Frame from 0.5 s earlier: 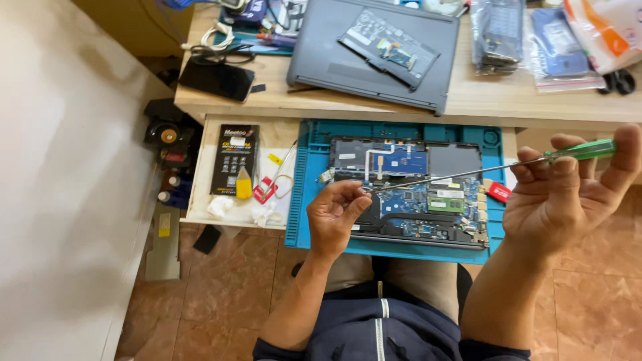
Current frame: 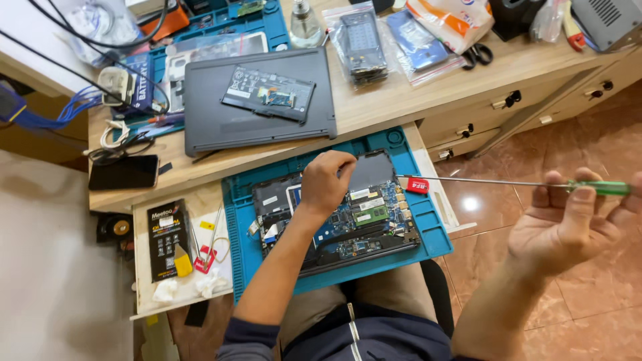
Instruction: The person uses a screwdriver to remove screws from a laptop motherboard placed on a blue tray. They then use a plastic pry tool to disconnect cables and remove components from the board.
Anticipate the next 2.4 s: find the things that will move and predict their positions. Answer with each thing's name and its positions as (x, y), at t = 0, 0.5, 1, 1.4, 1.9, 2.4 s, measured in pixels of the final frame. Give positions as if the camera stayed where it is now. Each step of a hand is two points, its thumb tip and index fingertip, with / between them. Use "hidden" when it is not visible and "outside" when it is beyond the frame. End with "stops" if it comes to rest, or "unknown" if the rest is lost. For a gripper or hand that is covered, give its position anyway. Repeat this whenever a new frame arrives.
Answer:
long screwdriver with green handle: (522, 183) (500, 166) (345, 110) (336, 97) (348, 103) (348, 103)
left hand: (354, 166)/(355, 163) (369, 150)/(361, 154) (252, 236)/(250, 232) (245, 256)/(245, 247) (270, 244)/(268, 237) (317, 244)/(314, 239)
right hand: (587, 184)/(638, 181) (549, 180)/(587, 185) (358, 155)/(347, 155) (356, 147)/(344, 132) (418, 197)/(415, 192) (406, 229)/(406, 227)

